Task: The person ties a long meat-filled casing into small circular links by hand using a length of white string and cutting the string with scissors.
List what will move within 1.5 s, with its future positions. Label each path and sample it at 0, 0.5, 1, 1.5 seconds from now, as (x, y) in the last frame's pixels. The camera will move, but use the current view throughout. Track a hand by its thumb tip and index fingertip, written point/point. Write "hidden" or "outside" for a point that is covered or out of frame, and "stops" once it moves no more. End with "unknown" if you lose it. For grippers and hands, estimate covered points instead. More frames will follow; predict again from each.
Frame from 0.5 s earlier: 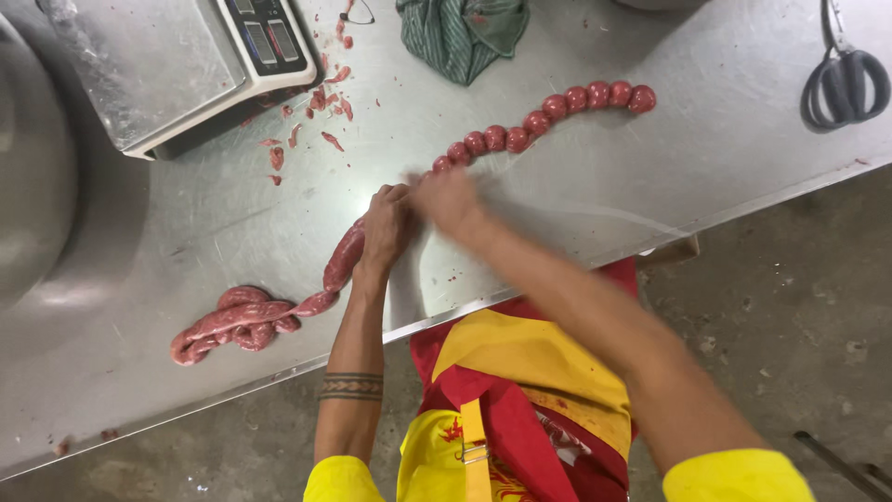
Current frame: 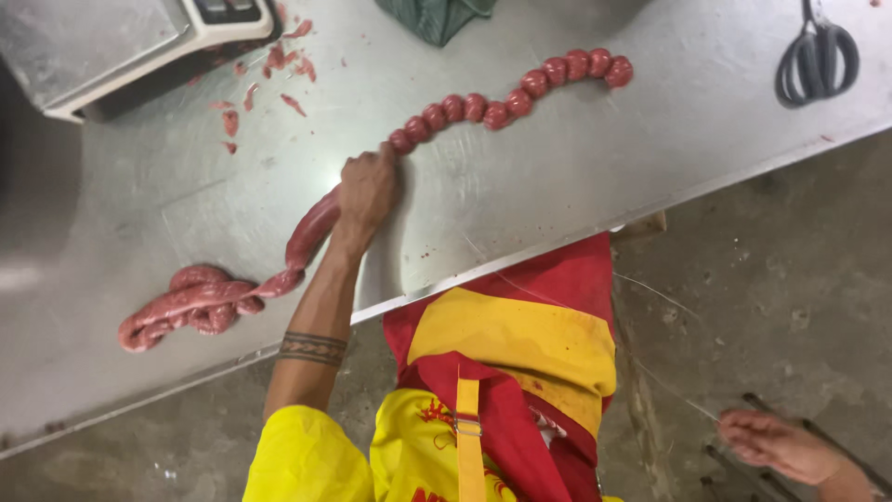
long meat-filled sausage casing: (400, 142) (410, 180) stops
length of white string: (557, 301) (566, 162) (580, 263) (727, 365)
left hand: (383, 168)/(385, 164) (394, 200)/(395, 202) (394, 193)/(392, 194) (396, 194)/(396, 192)
right hand: (782, 408)/(783, 377) (653, 110)/(678, 88) (684, 354)/(670, 329) (806, 325)/(801, 316)

